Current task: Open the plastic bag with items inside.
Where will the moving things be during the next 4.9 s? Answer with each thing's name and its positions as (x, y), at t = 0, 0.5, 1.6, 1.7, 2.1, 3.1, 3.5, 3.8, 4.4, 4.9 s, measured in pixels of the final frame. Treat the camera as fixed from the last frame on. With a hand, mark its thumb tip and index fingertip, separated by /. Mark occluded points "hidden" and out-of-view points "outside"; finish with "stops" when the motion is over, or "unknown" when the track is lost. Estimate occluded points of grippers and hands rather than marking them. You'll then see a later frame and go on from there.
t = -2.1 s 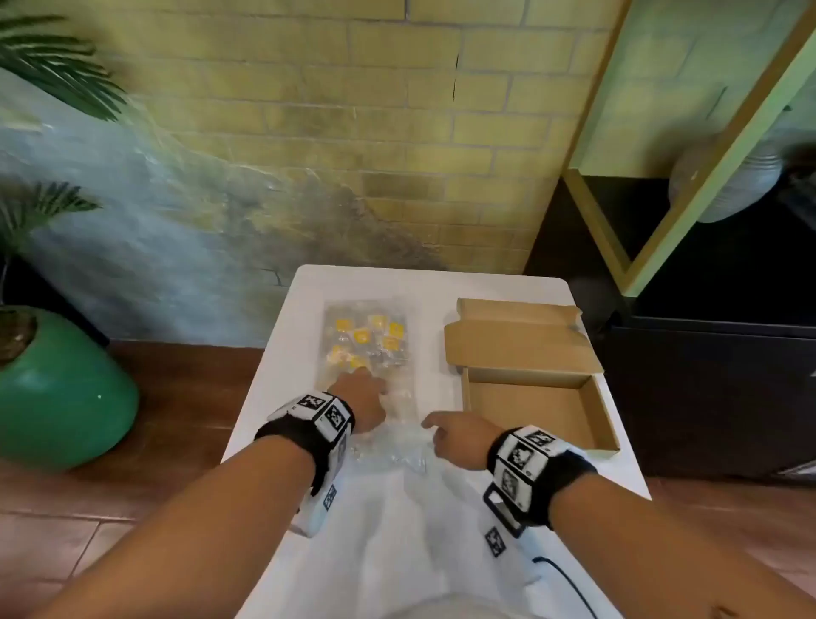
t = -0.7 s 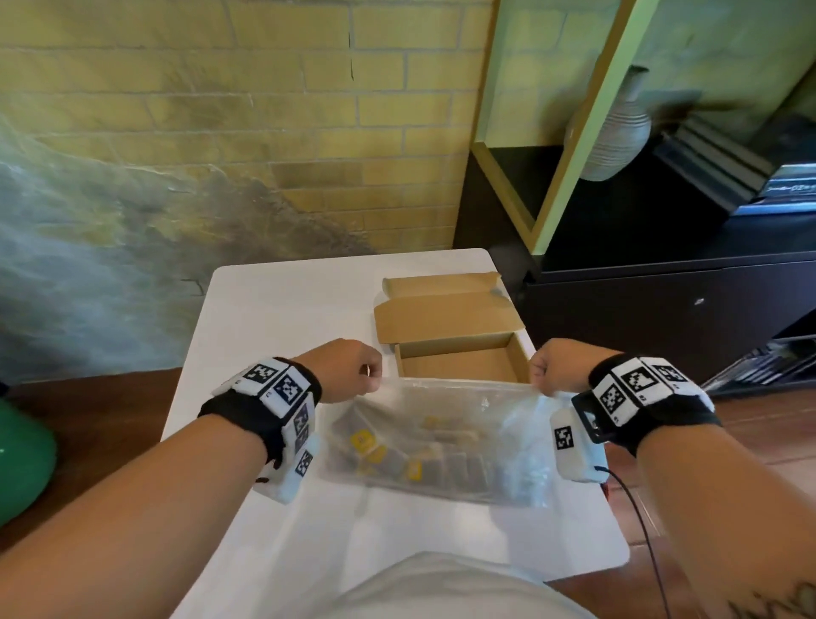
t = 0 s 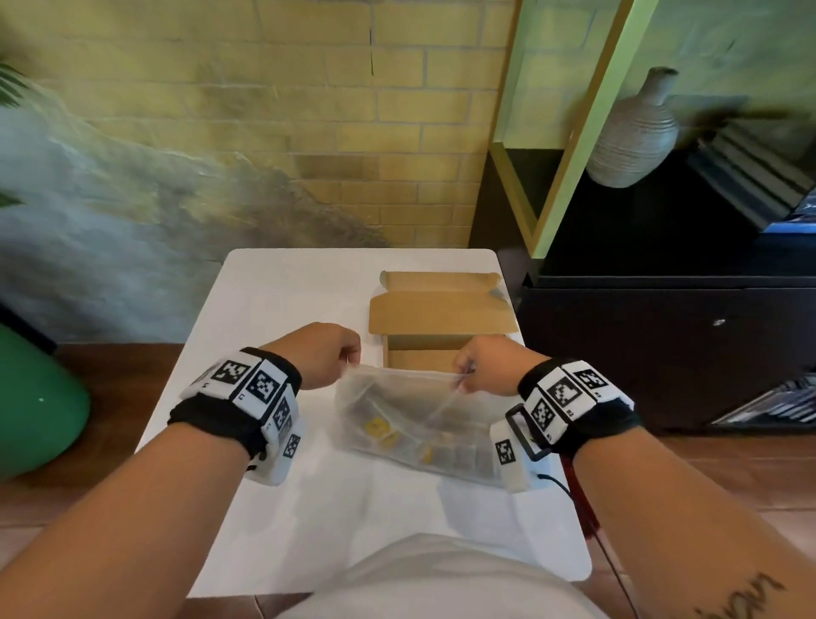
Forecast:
large clear plastic bag of tea packets: (421, 425) (391, 430) (424, 379) (425, 367) (422, 350) (428, 348) (435, 358) (439, 371) (446, 375) (445, 386)
left hand: (344, 359)/(357, 366) (352, 359)/(361, 339) (296, 332)/(334, 334) (297, 325)/(334, 327) (316, 316)/(336, 325) (342, 341)/(364, 330) (347, 352)/(358, 318) (377, 328)/(372, 329) (367, 339)/(363, 332) (351, 341)/(352, 340)
right hand: (455, 388)/(454, 390) (354, 358)/(353, 359) (559, 339)/(549, 344) (558, 327)/(549, 332) (525, 320)/(532, 333) (531, 340)/(519, 336) (526, 362)/(525, 347) (527, 361)/(522, 360) (540, 383)/(528, 374) (533, 383)/(537, 386)

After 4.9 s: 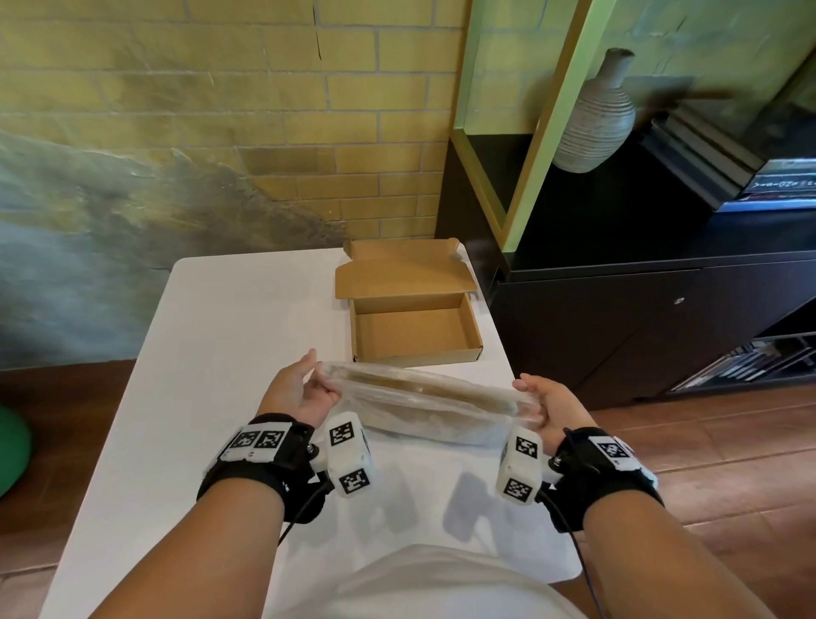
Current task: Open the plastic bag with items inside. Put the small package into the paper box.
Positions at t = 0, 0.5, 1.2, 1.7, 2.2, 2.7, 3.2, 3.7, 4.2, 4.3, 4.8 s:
large clear plastic bag of tea packets: (427, 403) (428, 405) (323, 389) (266, 340) (284, 307) (275, 310) stops
open brown cardboard box: (411, 304) (411, 304) (411, 304) (411, 304) (411, 304) (410, 315) (422, 341) (416, 354) stops
small clear packets with yellow labels: hidden hidden hidden hidden hidden hidden hidden (349, 293) (412, 279) stops
left hand: (321, 356)/(322, 355) (400, 366)/(404, 372) (323, 363)/(315, 381) (282, 346)/(288, 336) (320, 364)/(333, 336) (304, 371)/(306, 368) (305, 321)/(302, 327) (338, 274)/(332, 294) (403, 276)/(417, 285) (406, 286)/(410, 280) (392, 279)/(368, 251)
right hand: (514, 384)/(518, 387) (475, 376)/(467, 387) (412, 378)/(377, 354) (359, 386)/(347, 349) (421, 399)/(404, 363) (428, 401)/(426, 381) (438, 415)/(438, 413) (418, 367)/(417, 328) (415, 290)/(396, 283) (418, 287)/(409, 294) (438, 283)/(427, 280)

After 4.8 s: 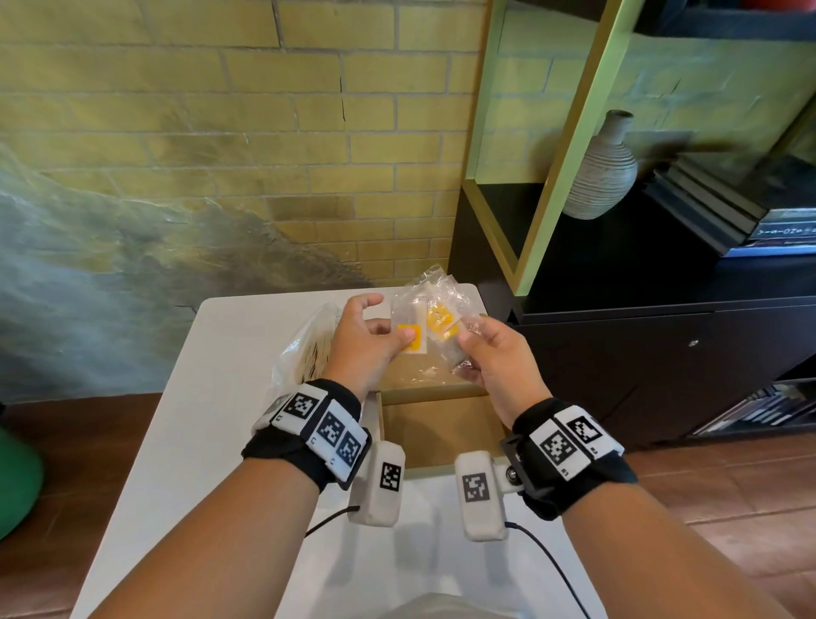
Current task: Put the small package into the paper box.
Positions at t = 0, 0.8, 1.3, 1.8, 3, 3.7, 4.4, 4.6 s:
small clear packets with yellow labels: (436, 325) (449, 338) (453, 318) (440, 327) (445, 354) (443, 354) (453, 350) (451, 353)
small clear packet with yellow label: hidden hidden hidden hidden hidden (385, 370) (428, 349) (434, 356)
left hand: (412, 325)/(389, 298) (420, 336)/(401, 335) (449, 359)/(421, 305) (414, 327)/(424, 333) (315, 388)/(313, 377) (386, 334)/(384, 359) (419, 369)/(415, 346) (432, 366)/(428, 360)
right hand: (456, 329)/(445, 326) (472, 320)/(472, 321) (462, 319)/(468, 313) (472, 328)/(461, 324) (446, 367)/(445, 354) (437, 373)/(443, 360) (448, 366)/(448, 351) (446, 366)/(449, 351)

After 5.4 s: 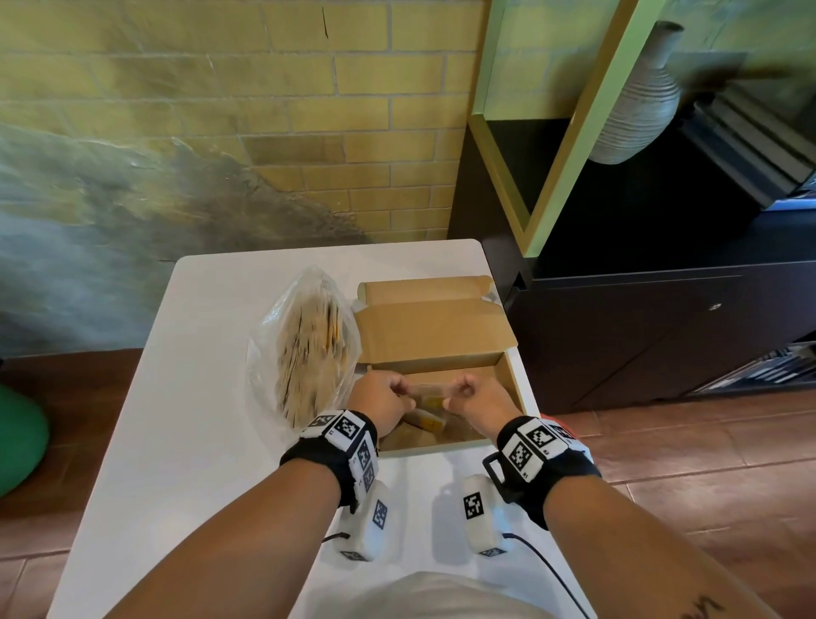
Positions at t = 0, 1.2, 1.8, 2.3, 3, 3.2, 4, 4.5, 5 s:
small clear packets with yellow labels: (433, 408) (451, 398) (452, 393) (455, 394) (459, 427) (465, 426) (470, 375) stops
small clear packet with yellow label: (421, 411) (427, 369) (426, 363) (419, 365) (423, 405) (424, 415) (419, 378) (418, 373) (413, 372)
left hand: (412, 398)/(416, 394) (407, 367)/(405, 370) (421, 360)/(428, 368) (433, 364)/(427, 355) (426, 399)/(427, 392) (410, 396)/(414, 401) (394, 358)/(412, 345) (395, 357)/(401, 352) (386, 355)/(395, 354)
right hand: (443, 404)/(448, 396) (458, 376)/(460, 377) (459, 366)/(455, 370) (454, 361)/(456, 364) (470, 411)/(451, 403) (488, 407)/(471, 406) (494, 359)/(488, 360) (497, 361)/(491, 357) (509, 350)/(495, 342)

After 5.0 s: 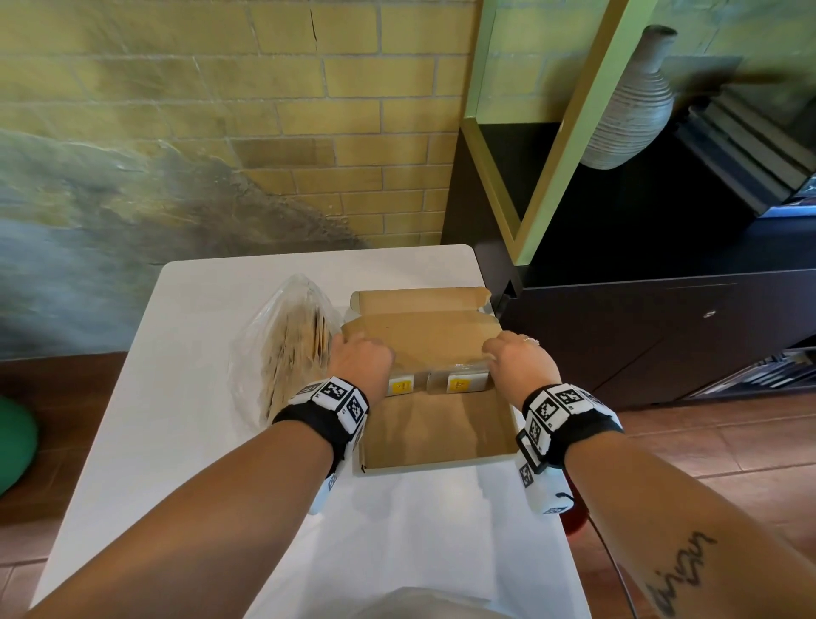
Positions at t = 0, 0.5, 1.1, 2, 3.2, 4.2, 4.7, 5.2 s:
small clear packet with yellow label: hidden hidden hidden (321, 332) (391, 323) (410, 331) (381, 325) (411, 375)
small clear packet with yellow TEA label: hidden hidden hidden hidden (390, 385) (413, 391) (444, 357) (436, 386)
left hand: (373, 365)/(383, 364) (350, 342)/(335, 316) (298, 399)/(299, 399) (318, 331)/(309, 351) (380, 334)/(383, 312) (401, 336)/(378, 297) (370, 328)/(370, 327) (413, 378)/(406, 343)
right hand: (498, 360)/(485, 351) (503, 382)/(503, 365) (490, 404)/(486, 377) (329, 395)/(356, 327) (394, 366)/(395, 335) (417, 379)/(420, 343) (443, 368)/(458, 326) (445, 384)/(438, 383)

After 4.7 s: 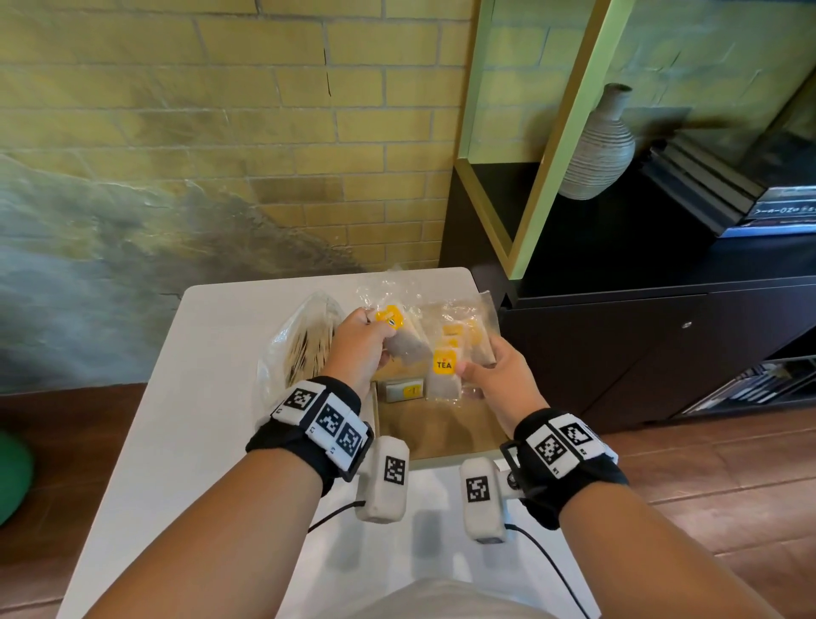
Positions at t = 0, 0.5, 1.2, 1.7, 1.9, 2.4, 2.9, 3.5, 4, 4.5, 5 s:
small clear packet with yellow label: (398, 325) (424, 372) (426, 432) (429, 431) (431, 431) (429, 430) (422, 426) (399, 380) (383, 372) (408, 377) (433, 372)
small clear packet with yellow TEA label: (453, 355) (447, 381) (441, 433) (454, 426) (455, 427) (453, 425) (463, 420) (476, 389) (457, 417) (462, 384) (455, 379)
left hand: (388, 329)/(390, 326) (426, 374)/(418, 344) (421, 441)/(434, 420) (418, 436)/(430, 409) (423, 432)/(429, 406) (425, 426)/(429, 414) (421, 411)/(426, 401) (383, 369)/(382, 357) (370, 365)/(379, 358) (398, 363)/(406, 361) (430, 358)/(418, 355)
right hand: (453, 362)/(464, 328) (454, 380)/(449, 376) (450, 434)/(450, 428) (471, 417)/(463, 410) (469, 420)/(465, 414) (469, 404)/(463, 404) (476, 409)/(476, 406) (489, 370)/(476, 371) (476, 402)/(460, 401) (491, 382)/(461, 385) (454, 359)/(459, 378)

